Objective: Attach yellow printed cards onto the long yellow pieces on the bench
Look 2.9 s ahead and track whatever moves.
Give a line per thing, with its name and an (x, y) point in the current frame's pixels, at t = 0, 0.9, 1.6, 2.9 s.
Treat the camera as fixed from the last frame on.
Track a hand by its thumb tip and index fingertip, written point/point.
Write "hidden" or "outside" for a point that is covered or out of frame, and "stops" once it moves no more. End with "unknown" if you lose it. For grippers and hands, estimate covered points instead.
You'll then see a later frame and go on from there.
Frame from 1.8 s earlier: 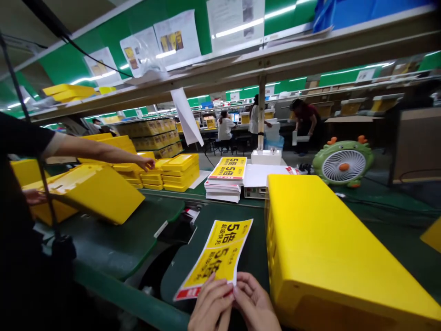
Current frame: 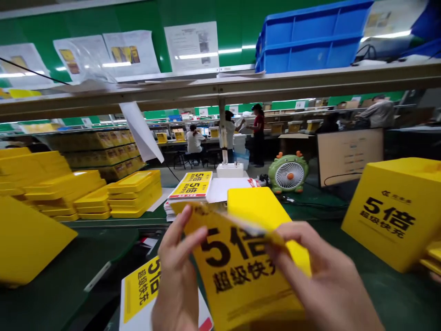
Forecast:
yellow printed card: (241, 262) (266, 212) (264, 211) (263, 209)
left hand: (201, 268)/(195, 236) (245, 216)/(232, 201) stops
right hand: (273, 249)/(271, 243) (281, 208)/(277, 205) (280, 207)/(278, 207) (278, 206)/(277, 206)

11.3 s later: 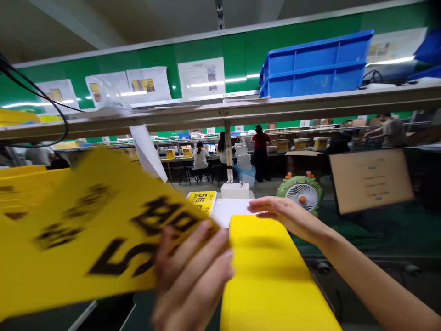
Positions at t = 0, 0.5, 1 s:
yellow printed card: (107, 234) (279, 248) (275, 254)
left hand: (242, 260)/(252, 255) (249, 254)/(235, 235) (249, 258)/(238, 244)
right hand: (268, 201)/(255, 205) (302, 249)/(288, 238) (295, 259)/(287, 254)

